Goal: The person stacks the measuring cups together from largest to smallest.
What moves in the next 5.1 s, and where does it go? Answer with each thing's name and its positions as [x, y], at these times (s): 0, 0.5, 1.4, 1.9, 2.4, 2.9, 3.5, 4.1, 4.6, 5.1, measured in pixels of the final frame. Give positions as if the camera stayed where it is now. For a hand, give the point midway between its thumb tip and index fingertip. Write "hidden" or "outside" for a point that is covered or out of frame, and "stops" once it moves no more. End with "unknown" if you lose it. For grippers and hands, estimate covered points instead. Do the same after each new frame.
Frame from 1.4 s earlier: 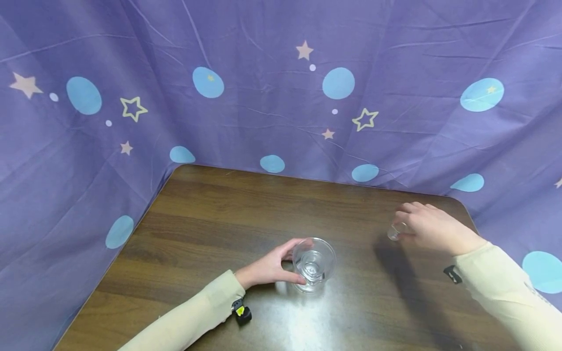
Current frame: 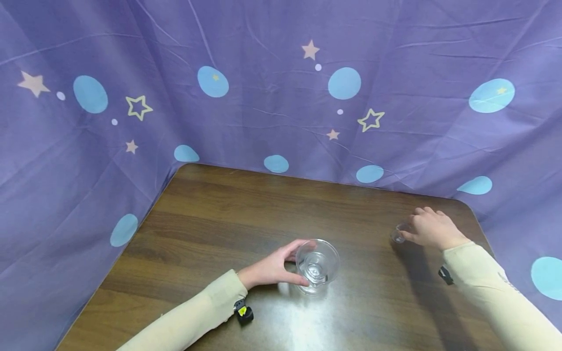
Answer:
small clear measuring cup: [401, 233] [401, 233] [405, 242] [404, 245] [401, 248] [397, 251] [391, 252] [384, 249] [379, 247] [370, 246]
right hand: [398, 232] [397, 233] [403, 244] [401, 245] [398, 247] [394, 248] [387, 249] [382, 246] [377, 244] [365, 245]

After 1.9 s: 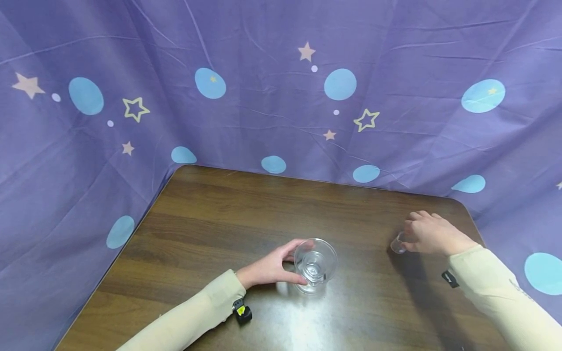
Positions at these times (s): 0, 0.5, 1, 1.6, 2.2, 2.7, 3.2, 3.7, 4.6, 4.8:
small clear measuring cup: [400, 243] [397, 245] [394, 248] [388, 250] [381, 246] [377, 244] [368, 243] [353, 243] [323, 252] [320, 255]
right hand: [398, 244] [395, 246] [391, 246] [384, 247] [379, 244] [374, 242] [362, 243] [346, 242] [324, 247] [322, 249]

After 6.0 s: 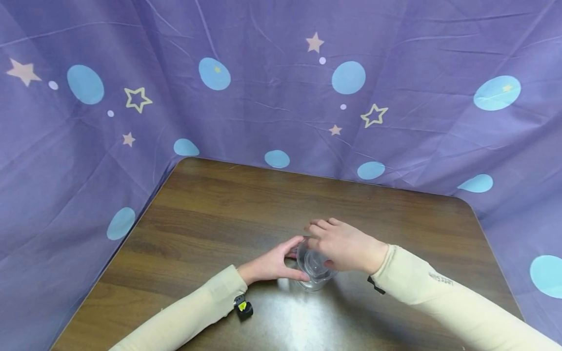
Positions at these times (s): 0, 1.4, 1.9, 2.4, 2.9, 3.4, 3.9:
right hand: [312, 254] [311, 253] [319, 248] [330, 234] [347, 236] [350, 241] [353, 242]

